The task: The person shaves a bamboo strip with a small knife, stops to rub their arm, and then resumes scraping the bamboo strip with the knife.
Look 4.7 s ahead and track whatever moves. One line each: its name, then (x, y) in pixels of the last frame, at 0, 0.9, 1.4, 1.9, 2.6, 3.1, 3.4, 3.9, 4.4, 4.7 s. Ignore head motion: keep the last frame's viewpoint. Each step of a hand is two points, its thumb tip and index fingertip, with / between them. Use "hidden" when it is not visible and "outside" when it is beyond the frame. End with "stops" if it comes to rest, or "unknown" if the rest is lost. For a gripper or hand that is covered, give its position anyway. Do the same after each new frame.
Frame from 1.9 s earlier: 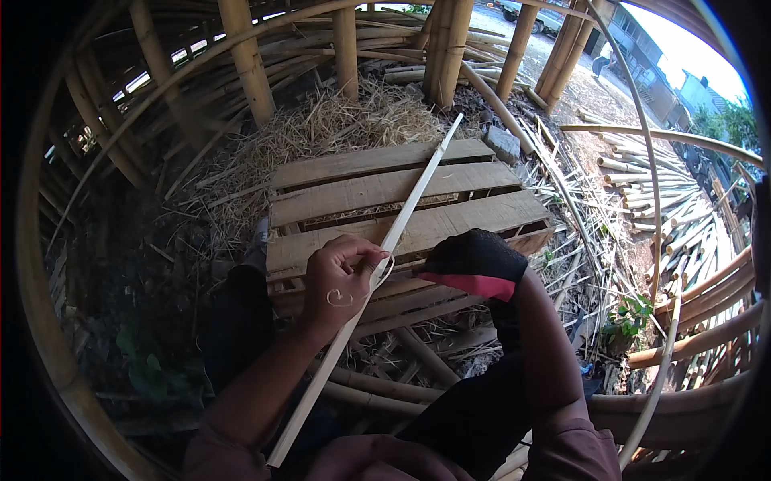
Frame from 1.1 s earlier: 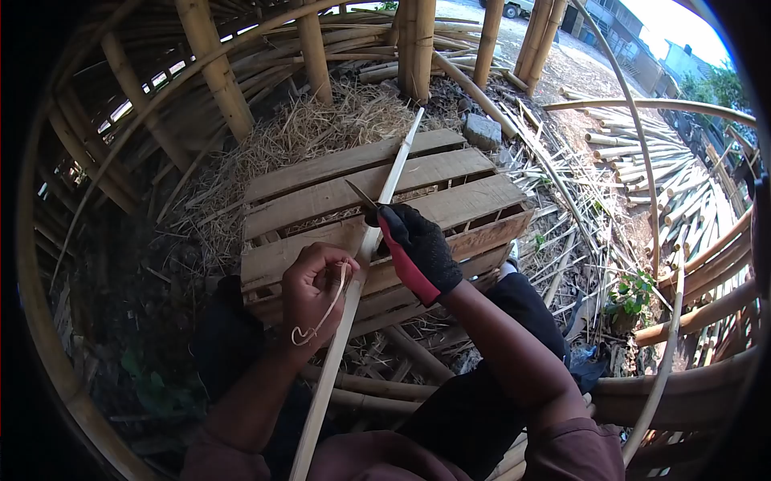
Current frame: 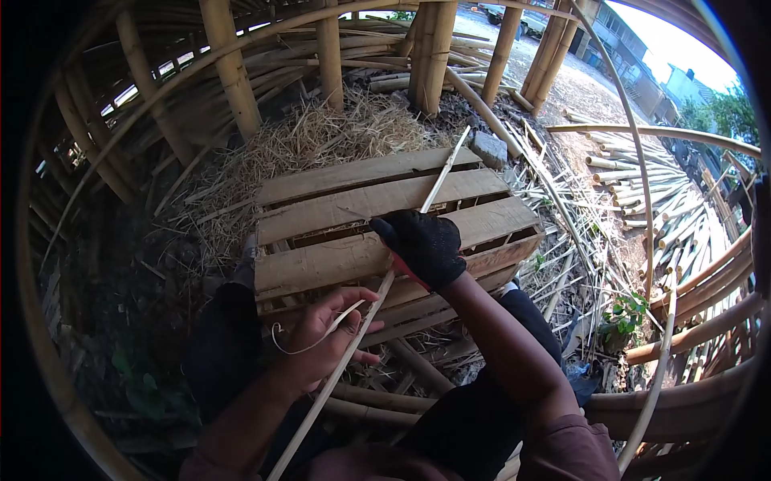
long pale bamboo strip: (384, 289) (373, 289) (381, 296) (377, 292) (378, 297) (376, 295) (381, 291) (377, 295) (373, 291) (367, 293)
small knife: (370, 221) (390, 243) (374, 256) (397, 273) (402, 312) (390, 300) (388, 309) (388, 307) (376, 305) (368, 308)
left hand: (362, 303)/(374, 295) (356, 314)/(365, 309) (371, 316)/(379, 323) (360, 304)/(365, 313) (346, 302)/(363, 318) (362, 310)/(368, 322) (371, 318)/(372, 332) (372, 320)/(371, 339) (369, 322)/(367, 337) (367, 324)/(365, 335)
right hand: (380, 231)/(382, 221) (398, 251)/(398, 251) (389, 255)/(385, 263) (412, 281)/(396, 267) (417, 313)/(412, 297) (401, 302)/(406, 289) (402, 307)/(410, 297) (401, 316)/(417, 305) (396, 314)/(403, 303) (392, 315)/(393, 302)

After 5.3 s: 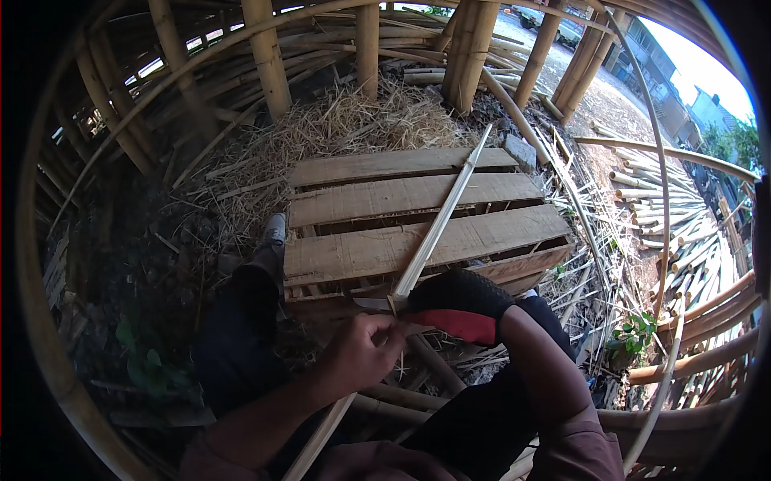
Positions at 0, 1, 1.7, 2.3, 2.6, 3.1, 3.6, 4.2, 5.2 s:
long pale bamboo strip: (402, 291) (386, 285) (383, 287) (387, 286) (392, 300) (363, 294) (357, 314) (374, 308) (356, 306)
small knife: (392, 305) (398, 247) (445, 295) (522, 173) (485, 179) (438, 212) (384, 266) (467, 204) (394, 240)
left hand: (409, 324)/(405, 338) (394, 315)/(387, 329) (398, 333)/(390, 319) (386, 307)/(379, 280) (379, 302)/(386, 286) (333, 295)/(365, 292) (353, 295)/(385, 313) (373, 288)/(401, 300) (360, 276)/(392, 291)
right hand: (423, 323)/(398, 312) (400, 270)/(401, 244) (446, 330)/(429, 304) (515, 173)/(493, 180) (478, 190)/(465, 201) (437, 224)/(441, 189) (395, 275)/(396, 249) (478, 174)/(469, 211) (407, 222)/(424, 252)

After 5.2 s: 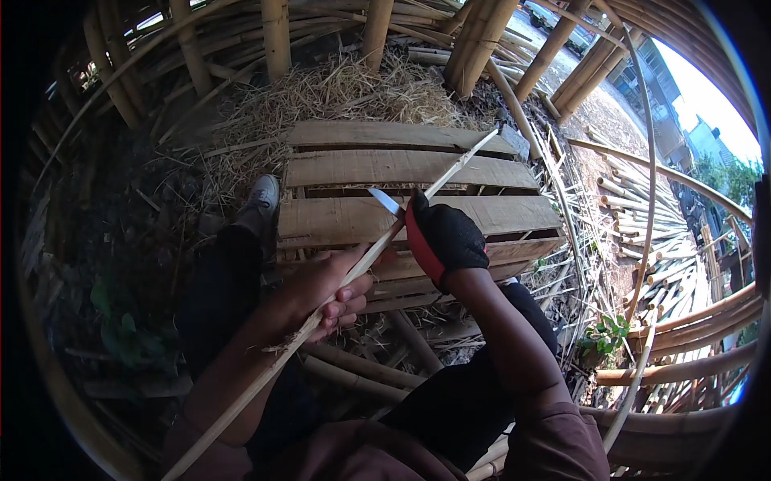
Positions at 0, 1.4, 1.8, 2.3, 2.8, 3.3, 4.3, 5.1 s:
long pale bamboo strip: (355, 274) (375, 289) (370, 288) (370, 284) stops
small knife: (396, 209) (465, 179) (453, 183) (458, 183) (428, 195) (426, 198) (455, 188) (459, 182)
left hand: (364, 242)/(393, 261) (377, 261)/(399, 279) (371, 261)/(394, 280) (366, 262)/(390, 282) (364, 257)/(391, 276) (374, 256)/(399, 275) (371, 262)/(395, 284) (371, 259)/(397, 275)
right hand: (414, 192)/(424, 225) (477, 171)/(479, 194) (472, 175)/(473, 195) (472, 175)/(473, 194) (452, 178)/(458, 205) (441, 192)/(453, 213) (470, 182)/(473, 196) (470, 172)/(474, 186)

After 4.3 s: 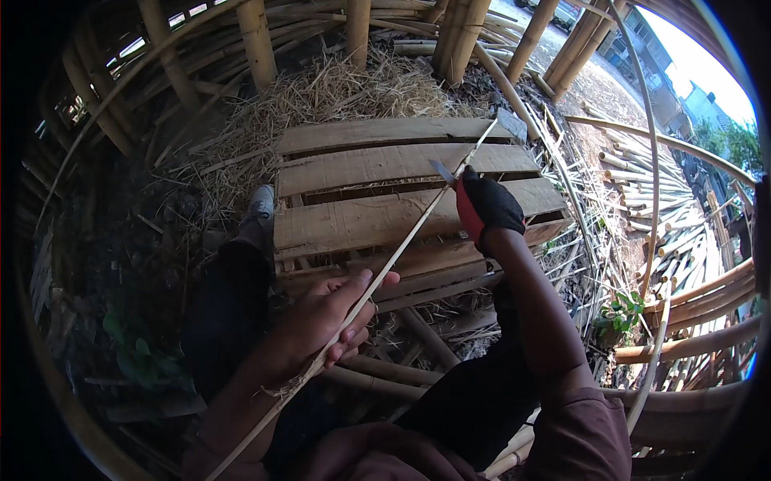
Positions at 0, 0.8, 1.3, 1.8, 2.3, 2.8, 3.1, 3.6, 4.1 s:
small knife: (451, 179) (454, 172) (443, 187) (437, 181) (421, 196) (425, 199) (446, 191) (438, 184) (416, 200)
right hand: (465, 172)/(470, 185) (463, 161)/(470, 175) (463, 183)/(470, 185) (458, 166)/(466, 190) (444, 177)/(454, 210) (447, 192)/(453, 202) (461, 185)/(469, 187) (459, 176)/(466, 201) (441, 183)/(450, 209)

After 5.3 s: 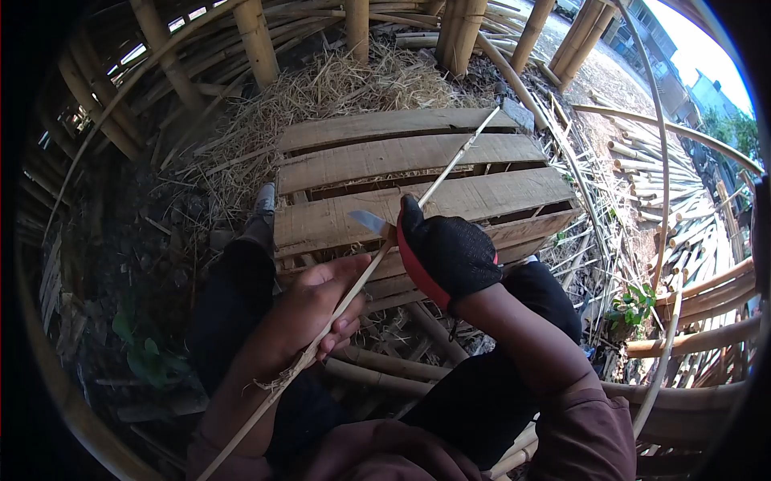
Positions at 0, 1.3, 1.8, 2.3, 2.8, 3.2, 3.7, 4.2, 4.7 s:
small knife: (383, 228) (445, 176) (428, 193) (425, 196) (390, 217) (413, 201) (366, 259) (410, 211) (425, 171)
left hand: (356, 265)/(376, 263) (361, 269)/(383, 261) (356, 270)/(380, 262) (351, 270)/(375, 270) (355, 265)/(379, 269) (356, 267)/(380, 267) (354, 269)/(374, 272) (369, 267)/(389, 270) (363, 254)/(404, 298)
right hand: (409, 215)/(416, 208) (455, 165)/(466, 167) (449, 188)/(459, 187) (444, 179)/(455, 197) (411, 205)/(424, 211) (433, 197)/(444, 201) (394, 251)/(401, 232) (419, 199)/(433, 161) (432, 161)/(439, 135)

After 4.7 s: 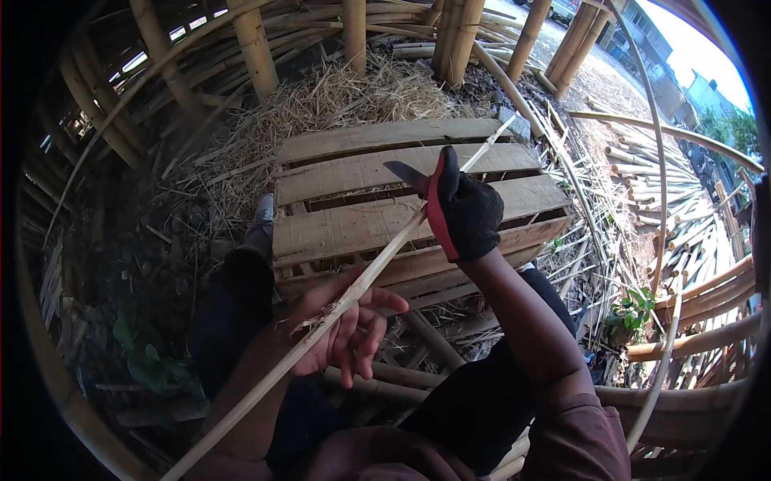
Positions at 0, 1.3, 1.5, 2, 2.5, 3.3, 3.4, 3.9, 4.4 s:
long pale bamboo strip: (367, 277) (384, 283) (390, 280) (396, 281) (398, 279) (406, 282) (401, 283) (407, 282) (405, 277)
small knife: (418, 182) (457, 190) (434, 209) (466, 186) (417, 235) (450, 209) (411, 246) (408, 248) (439, 238)
left hand: (357, 263)/(397, 305) (365, 276)/(393, 298) (369, 272)/(397, 294) (375, 271)/(401, 297) (375, 270)/(400, 294) (380, 278)/(398, 271) (379, 281)/(398, 269) (382, 292)/(397, 275) (383, 280)/(396, 273)
right hand: (424, 172)/(431, 146) (473, 173)/(480, 209) (448, 187)/(457, 216) (474, 171)/(481, 201) (438, 221)/(442, 218) (455, 209)/(466, 207) (432, 244)/(442, 217) (431, 276)/(412, 215) (437, 268)/(415, 216)

